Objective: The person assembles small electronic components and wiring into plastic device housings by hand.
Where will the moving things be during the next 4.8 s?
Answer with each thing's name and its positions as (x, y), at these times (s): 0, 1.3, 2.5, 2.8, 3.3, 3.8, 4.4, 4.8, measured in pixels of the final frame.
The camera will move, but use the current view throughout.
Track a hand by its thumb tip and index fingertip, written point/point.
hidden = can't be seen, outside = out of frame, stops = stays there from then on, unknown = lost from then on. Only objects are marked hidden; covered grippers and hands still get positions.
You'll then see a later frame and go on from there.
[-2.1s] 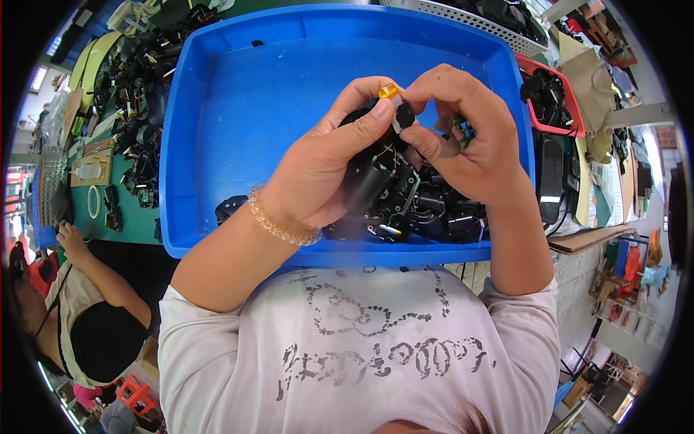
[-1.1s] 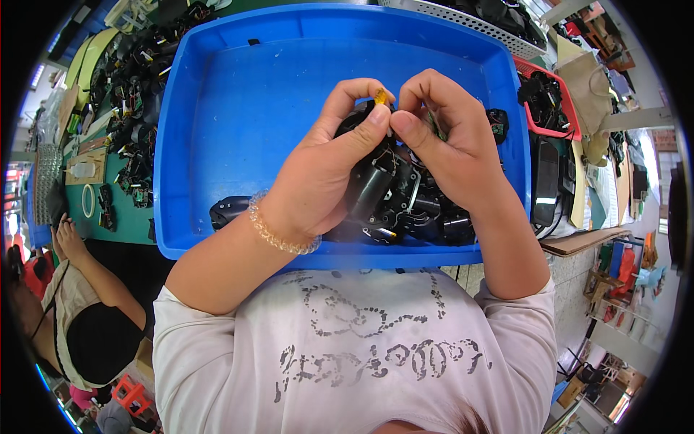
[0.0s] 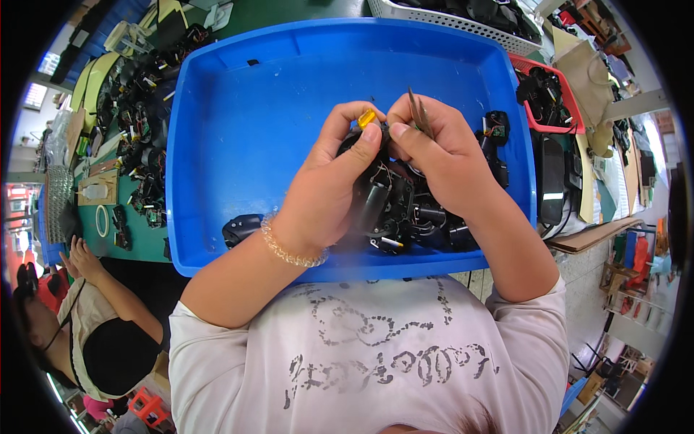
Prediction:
green-handled thread snips: (423, 122) (419, 138) (426, 133) (439, 111) (443, 121) (410, 101) (406, 119) (406, 122)
black plastic housing with wired battery: (371, 176) (369, 169) (380, 175) (376, 173) (380, 178) (361, 158) (369, 166) (369, 164)
left hand: (370, 121)/(382, 112) (361, 119)/(374, 113) (375, 135)/(386, 128) (367, 134)/(386, 129) (376, 132)/(398, 135) (335, 107)/(356, 102) (356, 123)/(367, 114) (363, 128)/(372, 115)
right hand: (392, 127)/(402, 141) (395, 135)/(402, 133) (391, 136)/(401, 135) (404, 111)/(402, 125) (417, 104)/(404, 113) (398, 108)/(396, 92) (386, 126)/(396, 117) (386, 128)/(396, 119)

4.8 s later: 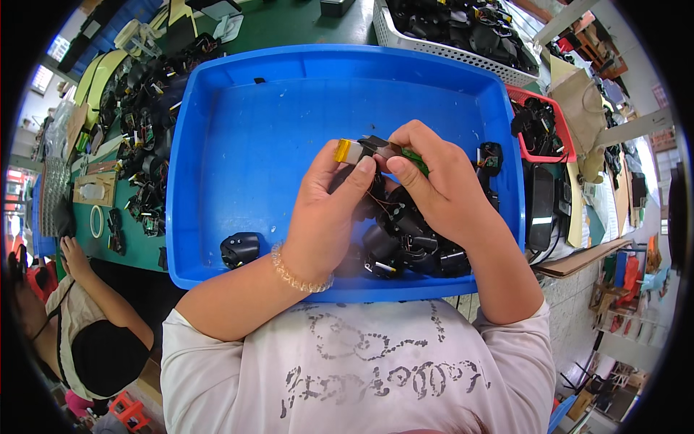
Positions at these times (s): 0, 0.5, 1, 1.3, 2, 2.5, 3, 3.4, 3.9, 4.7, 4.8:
green-handled thread snips: (407, 156) (403, 157) (403, 154) (399, 154) (416, 141) (424, 156) (414, 178) (372, 248) (573, 155) (531, 107) (530, 105)
black plastic housing with wired battery: (371, 195) (368, 197) (371, 199) (365, 198) (351, 181) (373, 201) (377, 201) (348, 167) (368, 199) (362, 194) (362, 193)
left hand: (368, 161)/(376, 149) (370, 163)/(376, 157) (368, 161)/(375, 154) (362, 161)/(372, 149) (335, 146)/(348, 138) (376, 170)/(385, 159) (377, 170)/(380, 160) (354, 150)/(360, 147) (358, 157)/(368, 159) (350, 152)/(364, 156) (349, 152)/(362, 155)
right hand: (388, 162)/(397, 153) (387, 162)/(396, 161) (391, 162)/(397, 154) (385, 164)/(394, 152) (412, 150)/(403, 152) (389, 157)/(396, 164) (391, 179)/(398, 173) (389, 213)/(385, 210) (551, 147)/(555, 148) (525, 107)/(529, 97) (524, 105)/(529, 98)

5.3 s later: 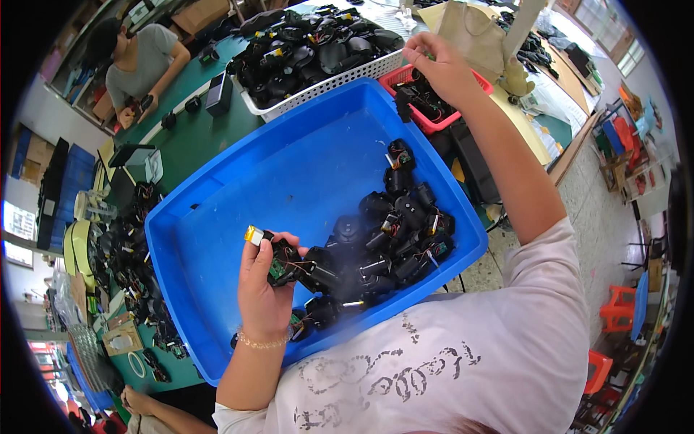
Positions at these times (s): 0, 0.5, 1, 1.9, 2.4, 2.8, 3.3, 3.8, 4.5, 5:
green-handled thread snips: (427, 55) (288, 212) (287, 207) (291, 222) (307, 206) (304, 245) (308, 242) (313, 233) (308, 240) (307, 223)
left hand: (263, 242)/(274, 237) (272, 235)/(289, 217) (250, 242)/(268, 220) (244, 234)/(283, 223) (233, 237)/(279, 231) (222, 236)/(270, 225) (246, 236)/(270, 225) (285, 254)/(284, 230) (233, 236)/(281, 222) (236, 234)/(274, 227)
right hand: (400, 57)/(404, 57) (270, 236)/(272, 232) (262, 228)/(271, 228) (285, 231)/(278, 222) (294, 227)/(274, 220) (291, 252)/(286, 245) (293, 268)/(293, 257) (304, 245)/(287, 235) (305, 249)/(285, 244) (289, 239)/(295, 233)

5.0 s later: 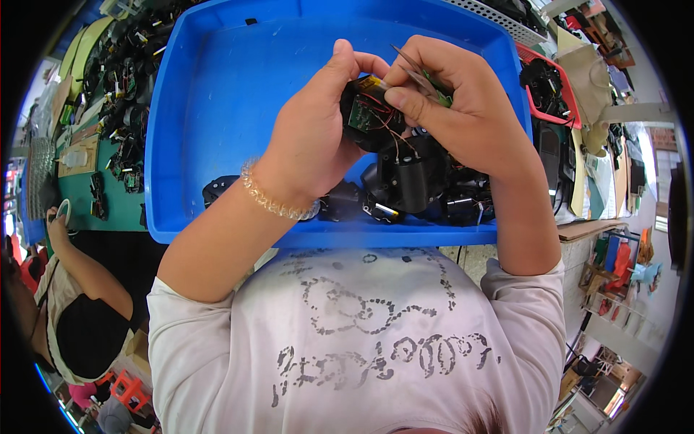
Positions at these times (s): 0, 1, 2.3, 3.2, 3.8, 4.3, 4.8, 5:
green-handled thread snips: (430, 87) (428, 57) (451, 100) (411, 91) (404, 75) (430, 60) (397, 99) (403, 85)
black plastic housing with wired battery: (380, 122) (96, 63) (98, 43) hidden hidden hidden hidden hidden
black plastic housing with wired battery: (342, 202) (342, 202) (342, 202) (339, 172) (338, 165) (329, 67) (336, 62) (332, 57)
black plastic housing with circuit board: hidden hidden (411, 139) (397, 117) (390, 133) stops
left hand: (335, 41)/(392, 64) (56, 85)/(71, 70) (107, 35)/(101, 36) (342, 172)/(344, 136) (344, 171)/(349, 141) (314, 26)/(315, 32) (323, 54)/(324, 39) (313, 53)/(320, 34)
right hand: (393, 91)/(406, 88) (394, 60)/(390, 66) (438, 106)/(430, 111) (390, 124)/(411, 92) (405, 101)/(406, 84) (387, 77)/(388, 57) (353, 113)/(348, 95) (361, 93)/(352, 84)

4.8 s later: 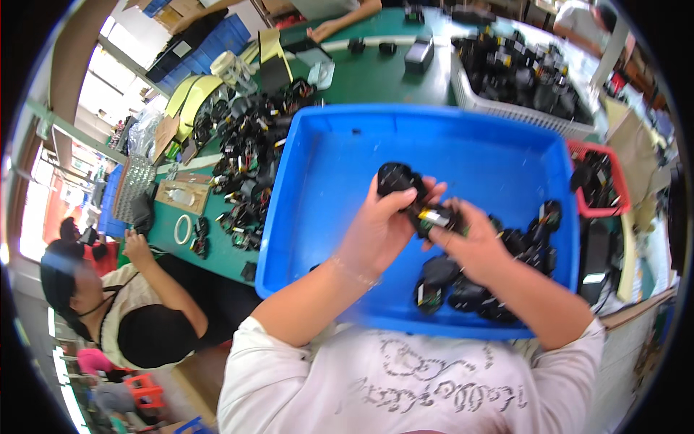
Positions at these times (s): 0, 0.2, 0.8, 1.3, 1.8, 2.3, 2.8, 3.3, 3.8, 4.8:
green-handled thread snips: (460, 222) (464, 213) (489, 202) (487, 210) (491, 212) (485, 248) (484, 249) (493, 229) (486, 232) (474, 255)
black plastic housing with wired battery: (418, 202) (413, 200) (436, 198) (438, 239) (431, 246) (430, 261) (429, 269) (427, 255) (423, 254) (416, 264)
left hand: (409, 191)/(410, 174) (402, 192)/(407, 172) (396, 194)/(408, 173) (424, 222)/(460, 207) (413, 193)/(466, 201) (413, 200)/(468, 247) (431, 207)/(472, 257) (431, 208)/(452, 199) (433, 210)/(448, 206) (440, 211)/(453, 225)
right hand: (428, 233)/(426, 218) (434, 220)/(429, 211) (460, 195)/(458, 185) (453, 213)/(455, 209) (454, 218)/(460, 180) (462, 228)/(444, 217) (464, 236)/(454, 223) (461, 225)/(466, 215) (447, 234)/(461, 227) (449, 250)/(443, 235)

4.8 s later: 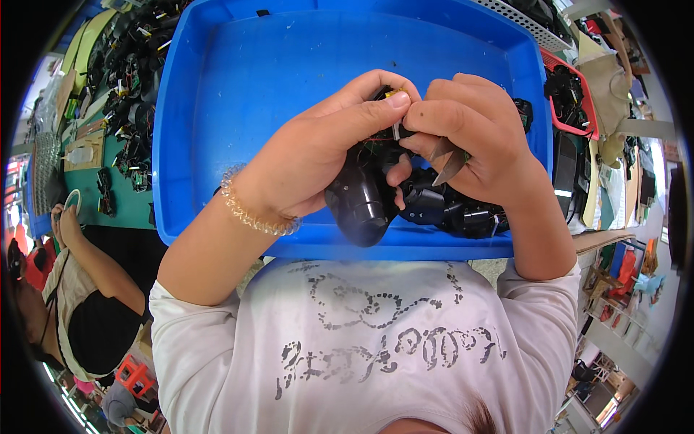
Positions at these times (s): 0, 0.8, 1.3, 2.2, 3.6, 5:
green-handled thread snips: (453, 157) (452, 152) (456, 159) (479, 139) (471, 82) (424, 88)
black plastic housing with wired battery: (368, 171) (369, 175) (374, 177) (378, 175) (351, 127) (365, 143)
left hand: (404, 85)/(420, 110) (401, 96)/(431, 111) (421, 117)/(428, 122) (401, 144)/(424, 116) (344, 58)/(363, 53) (374, 88)/(372, 67)
right hand: (411, 148)/(407, 124) (419, 136)/(417, 121) (431, 145)/(432, 133) (434, 158)/(451, 145) (431, 78)/(418, 74) (400, 94)/(409, 97)

